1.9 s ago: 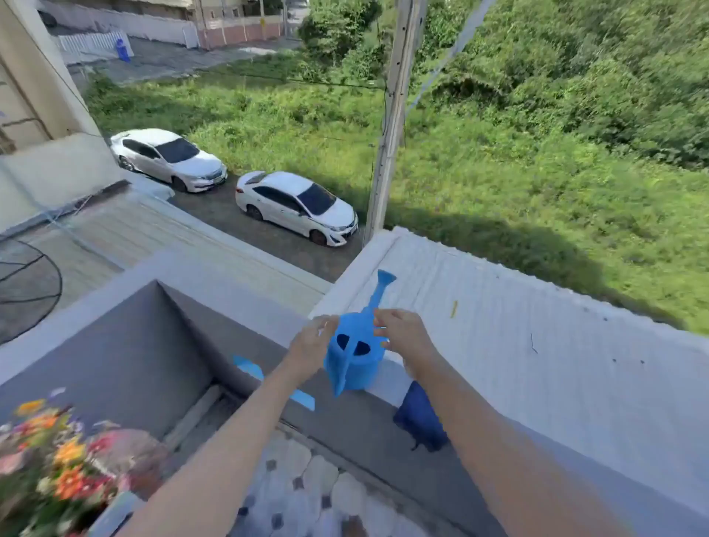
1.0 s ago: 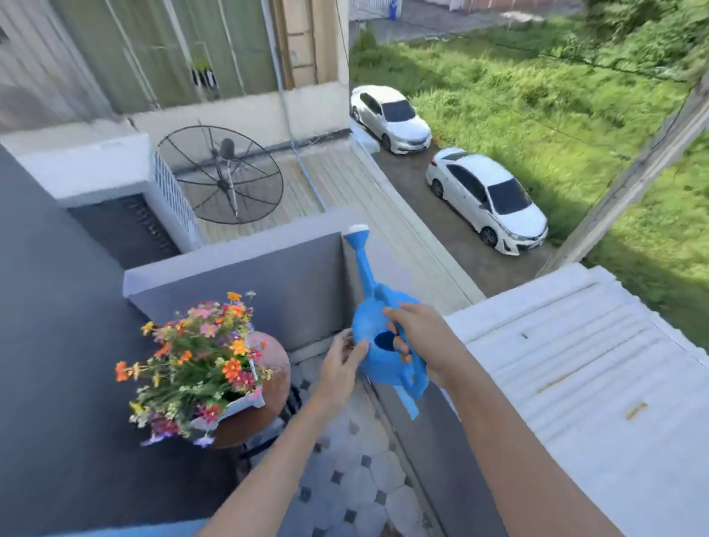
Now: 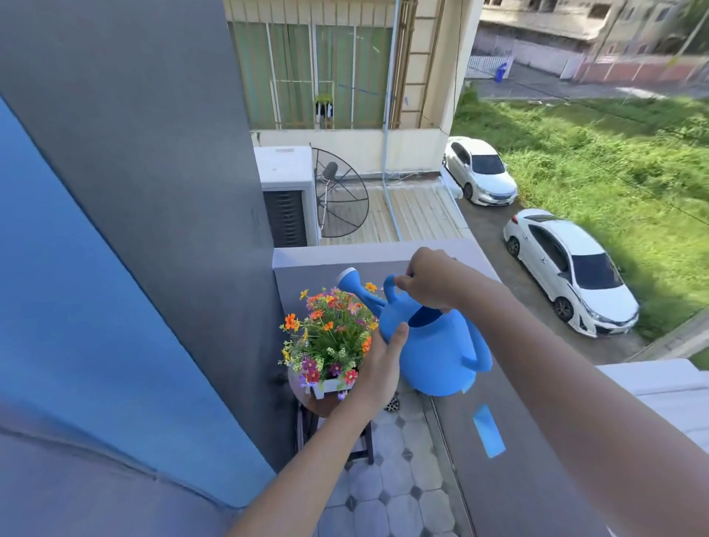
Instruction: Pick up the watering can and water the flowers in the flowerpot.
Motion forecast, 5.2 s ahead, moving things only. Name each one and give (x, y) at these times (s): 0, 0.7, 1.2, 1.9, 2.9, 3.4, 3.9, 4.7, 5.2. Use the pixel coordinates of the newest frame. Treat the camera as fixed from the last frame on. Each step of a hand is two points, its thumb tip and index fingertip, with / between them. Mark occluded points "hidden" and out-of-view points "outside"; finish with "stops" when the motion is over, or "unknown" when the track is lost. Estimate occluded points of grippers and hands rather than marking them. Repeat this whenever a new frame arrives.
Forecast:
blue watering can: (429, 343) (436, 340) (451, 341) (449, 345) (489, 381) (486, 361) (446, 331) (406, 312) (442, 327)
left hand: (406, 321)/(408, 315) (407, 325)/(413, 314) (426, 315)/(423, 311) (424, 321)/(424, 318) (462, 360)/(450, 348) (462, 335)/(454, 333) (421, 306)/(431, 304) (373, 297)/(385, 296) (409, 292)/(426, 303)
right hand: (398, 272)/(424, 282) (395, 270)/(417, 275) (413, 267)/(436, 278) (407, 276)/(427, 284) (430, 309)/(449, 319) (438, 285)/(455, 294) (419, 265)/(431, 273) (366, 259)/(389, 271) (414, 258)/(429, 265)

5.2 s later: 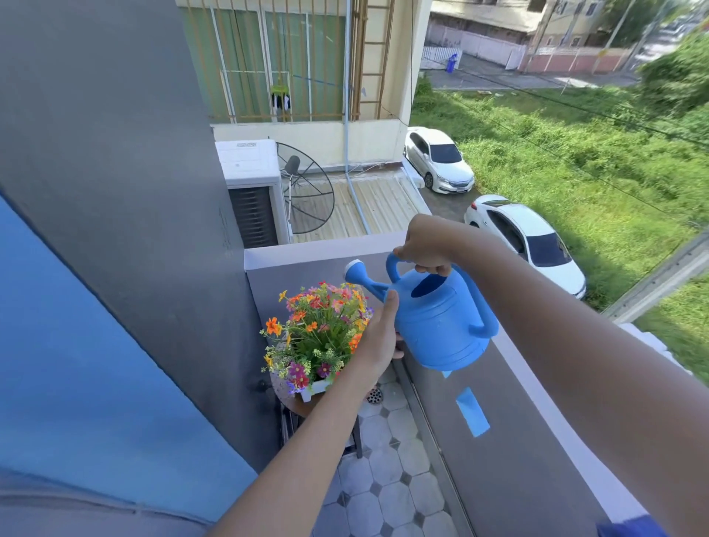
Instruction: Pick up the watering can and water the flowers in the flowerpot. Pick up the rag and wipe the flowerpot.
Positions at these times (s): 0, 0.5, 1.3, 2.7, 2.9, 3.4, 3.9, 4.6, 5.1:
blue watering can: (439, 318) (458, 333) (583, 396) (608, 426) stops
dark blue rag: (629, 528) (629, 528) (629, 528) (629, 528) outside outside (544, 498) (403, 414) (398, 389)
white flowerpot with colorful flowers: (316, 341) (316, 341) (316, 341) (316, 341) (316, 341) (316, 341) (316, 341) (316, 341) (306, 355)
left hand: (403, 286)/(419, 295) (431, 313)/(438, 328) (601, 380)/(591, 379) outside outside/(706, 519) outside/(656, 534) (568, 476)/(584, 471) (391, 384)/(390, 377) (354, 371)/(364, 373)
right hand: (403, 250)/(420, 257) (428, 275)/(449, 294) (640, 382)/(628, 380) outside outside outside (576, 494)/(559, 486) (416, 389)/(407, 395) (408, 368)/(406, 373)

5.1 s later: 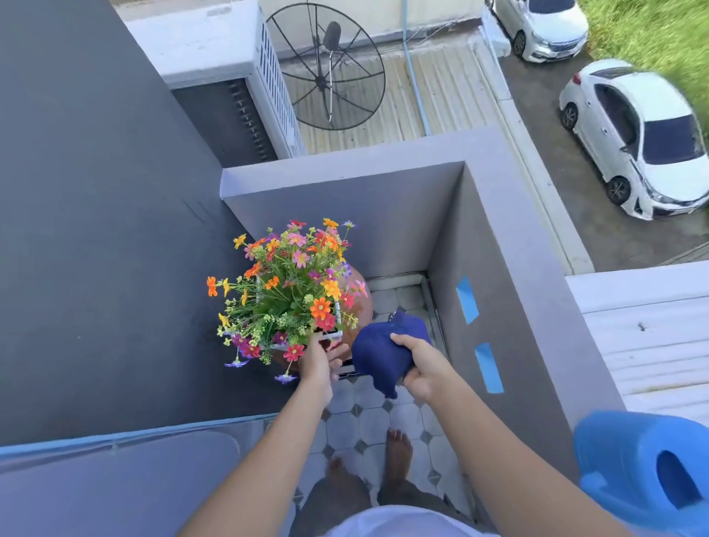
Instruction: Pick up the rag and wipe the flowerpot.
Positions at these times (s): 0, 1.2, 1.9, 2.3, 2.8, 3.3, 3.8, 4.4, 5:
dark blue rag: (385, 351) (381, 179) (417, 126) (433, 85) (346, 118) (337, 112) (386, 56) (354, 204) (360, 134)
white flowerpot with colorful flowers: (288, 301) (287, 155) (300, 94) (297, 72) (256, 19) (236, 8) (260, 36) (240, 21) (270, 24)
left hand: (324, 336)/(337, 338) (288, 225)/(287, 233) (308, 171)/(305, 170) (319, 153)/(314, 152) (273, 107)/(269, 94) (270, 90)/(259, 88) (289, 123)/(281, 123) (253, 93)/(241, 88) (297, 125)/(295, 126)
right hand: (389, 340)/(389, 342) (362, 202)/(369, 178) (435, 81)/(432, 74) (459, 29)/(450, 47) (336, 173)/(330, 139) (348, 48)/outside (394, 3)/outside (366, 186)/(361, 179) (395, 53)/(387, 44)

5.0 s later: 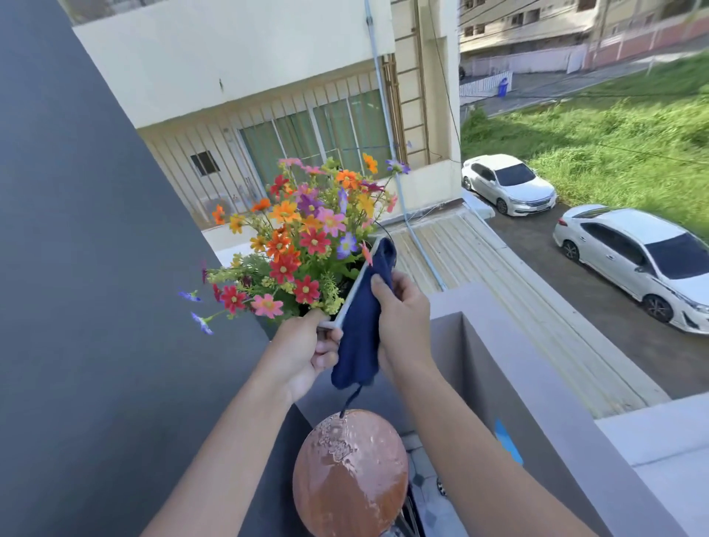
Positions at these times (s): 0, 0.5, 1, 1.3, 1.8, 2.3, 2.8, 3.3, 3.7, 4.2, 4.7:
dark blue rag: (362, 321) (404, 305) (406, 353) (392, 357) (361, 368) (350, 339) (337, 328) (361, 321) (353, 362) (348, 344) (350, 353)
white flowerpot with colorful flowers: (308, 255) (312, 263) (316, 288) (316, 272) (296, 277) (266, 276) (254, 268) (285, 286) (272, 271) (274, 266) (264, 272)
left hand: (327, 321)/(326, 324) (294, 327)/(298, 331) (263, 326)/(247, 332) (225, 293)/(233, 305) (297, 309)/(263, 333) (268, 319)/(283, 327) (257, 317)/(265, 318) (283, 327)/(293, 330) (272, 319)/(279, 319) (286, 327)/(283, 317) (263, 325)/(275, 319)
right hand: (374, 282)/(369, 279) (395, 264)/(389, 269) (368, 289)/(376, 304) (361, 290)/(370, 296) (340, 300)/(359, 312) (333, 310)/(335, 288) (325, 291)/(327, 280) (354, 282)/(355, 272) (347, 369)/(348, 357) (348, 304)/(350, 287) (354, 336)/(355, 332)

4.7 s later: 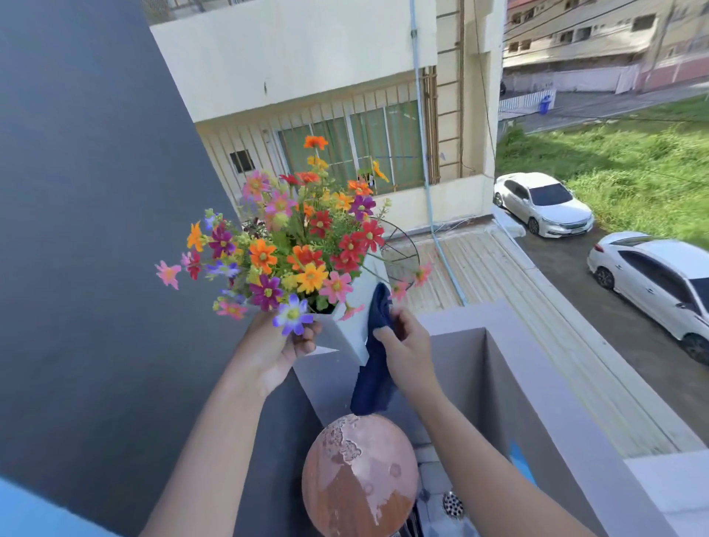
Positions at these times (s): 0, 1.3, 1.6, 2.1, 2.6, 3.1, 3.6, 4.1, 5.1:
dark blue rag: (374, 352) (410, 352) (410, 369) (391, 360) (364, 357) (393, 331) (363, 354) (402, 326) (427, 369)
white flowerpot with colorful flowers: (301, 266) (309, 300) (328, 296) (335, 287) (316, 297) (313, 302) (296, 288) (318, 293) (340, 309)
left hand: (295, 315)/(308, 311) (255, 326)/(254, 333) (273, 303)/(278, 310) (347, 313)/(311, 317) (320, 332)/(328, 341) (324, 352)/(326, 361) (312, 338)/(307, 340) (319, 339)/(313, 346) (312, 348)/(304, 353)
right hand: (380, 335)/(381, 332) (370, 288)/(386, 292) (377, 306)/(394, 304) (379, 300)/(397, 285) (357, 325)/(365, 305) (401, 288)/(398, 283) (349, 358)/(352, 342) (400, 284)/(400, 275) (412, 333)/(403, 328)

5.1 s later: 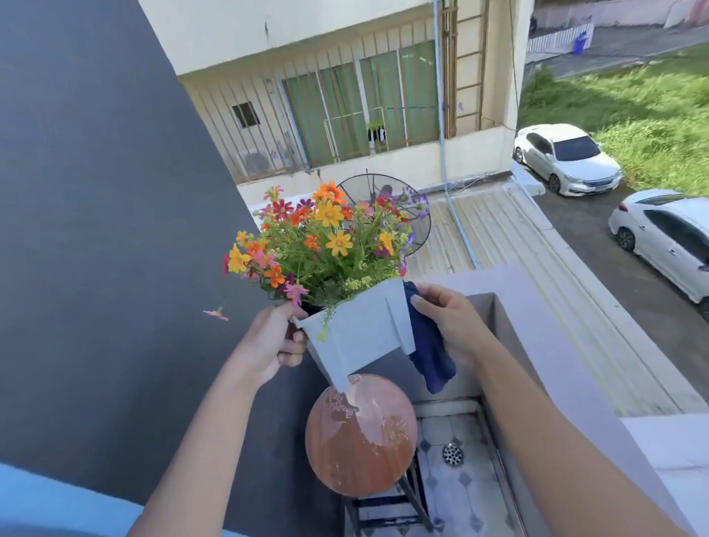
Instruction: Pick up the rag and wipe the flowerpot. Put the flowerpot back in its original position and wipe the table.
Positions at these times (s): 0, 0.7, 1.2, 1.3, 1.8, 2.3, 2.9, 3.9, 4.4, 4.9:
dark blue rag: (429, 341) (368, 399) (333, 396) (333, 397) (397, 392) (339, 391) (384, 420) (381, 450) (376, 420) (393, 393)
white flowerpot with colorful flowers: (335, 279) (297, 264) (300, 277) (300, 278) (303, 278) (306, 285) (312, 295) (311, 296) (312, 297) (304, 298)
left hand: (305, 320)/(296, 326) (297, 305)/(297, 311) (294, 314)/(298, 316) (294, 313)/(298, 315) (301, 318)/(299, 320) (305, 323)/(305, 325) (312, 329)/(309, 332) (311, 328)/(313, 329) (312, 330)/(311, 331) (305, 328)/(306, 325)
right hand: (414, 303)/(405, 298) (364, 371)/(361, 371) (326, 424)/(328, 392) (331, 422)/(327, 396) (394, 411)/(396, 390) (334, 412)/(335, 391) (383, 450)/(381, 423) (386, 485)/(378, 456) (372, 450)/(369, 425) (394, 413)/(391, 392)

